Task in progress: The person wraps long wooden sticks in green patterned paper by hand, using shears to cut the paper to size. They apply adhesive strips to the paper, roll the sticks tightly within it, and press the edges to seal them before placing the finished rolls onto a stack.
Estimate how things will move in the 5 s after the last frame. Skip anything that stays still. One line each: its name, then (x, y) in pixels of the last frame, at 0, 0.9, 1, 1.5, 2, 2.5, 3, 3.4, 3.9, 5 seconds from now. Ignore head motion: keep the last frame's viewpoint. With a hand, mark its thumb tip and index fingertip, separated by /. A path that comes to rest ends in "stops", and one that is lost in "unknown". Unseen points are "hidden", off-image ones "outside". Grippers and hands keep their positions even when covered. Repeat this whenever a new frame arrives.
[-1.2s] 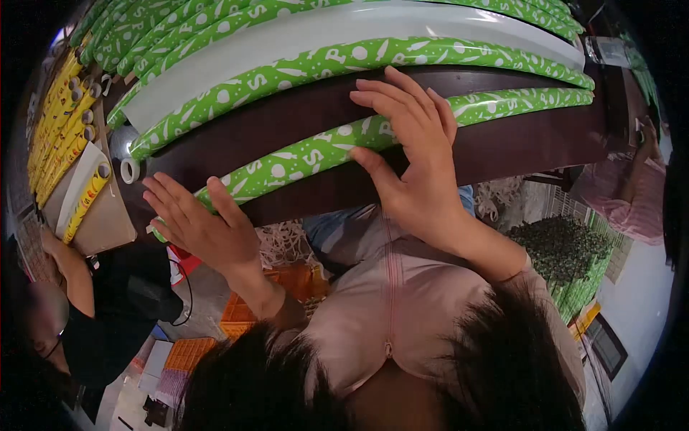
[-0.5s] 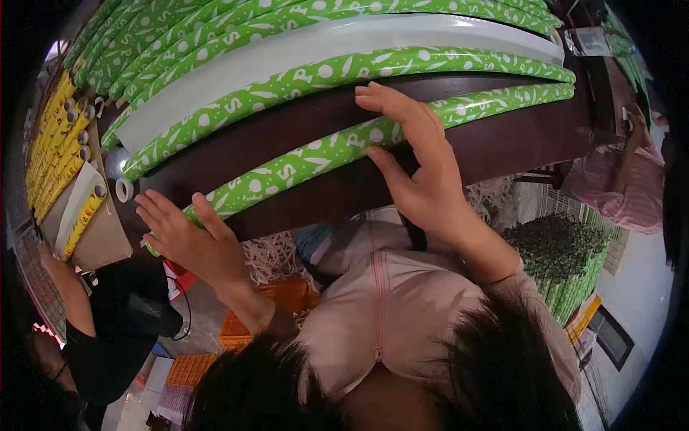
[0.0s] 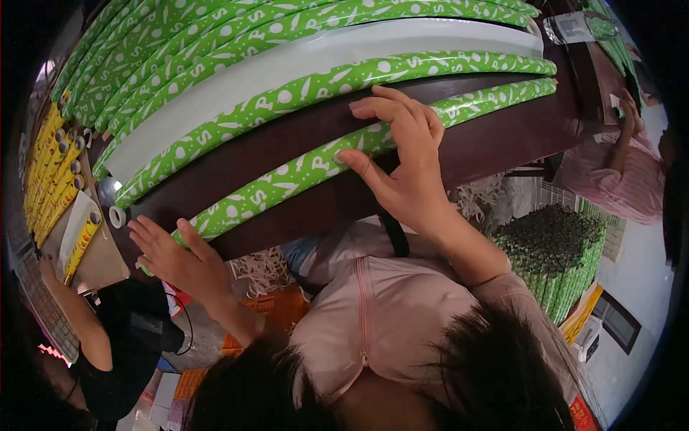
green patterned paper roll: (334, 157) (351, 149) (363, 143) (401, 129) (420, 121) (403, 130) (411, 126) (377, 132) (414, 123) (372, 126)
right hand: (349, 151)/(363, 114) (372, 154)/(377, 109) (405, 147)/(417, 98) (447, 114)/(503, 86) (429, 134)/(479, 86) (437, 132)/(476, 87) (473, 116)/(522, 93) (524, 112)/(547, 109) (468, 121)/(498, 111) (571, 285)/(577, 260)

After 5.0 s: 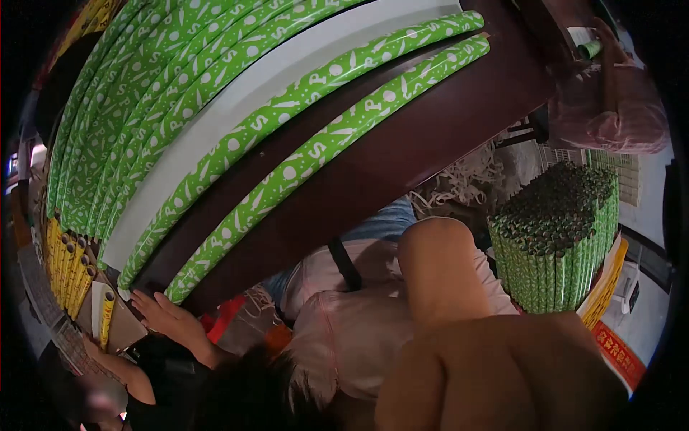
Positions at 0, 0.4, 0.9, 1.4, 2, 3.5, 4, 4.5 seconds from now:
green patterned paper roll: (307, 158) (307, 162) (280, 218) (90, 79) (102, 35) hidden hidden hidden
green patterned paper roll with white flap: (274, 110) (274, 110) (274, 110) (274, 110) (269, 130) (327, 182) (319, 189) (355, 163)
left hand: (154, 294)/(133, 289) (157, 294)/(133, 290) (159, 296)/(150, 281) (171, 282)/(155, 264) (164, 237)/(153, 212) (227, 265)/(213, 239) (191, 293)/(167, 276) (184, 285)/(168, 268)
right hand: (392, 392)/(371, 376) outside (322, 210)/(293, 189) (193, 2)/outside (136, 31)/(125, 21) (359, 182)/(317, 163) (367, 177)/(324, 148) (455, 125)/(453, 85)

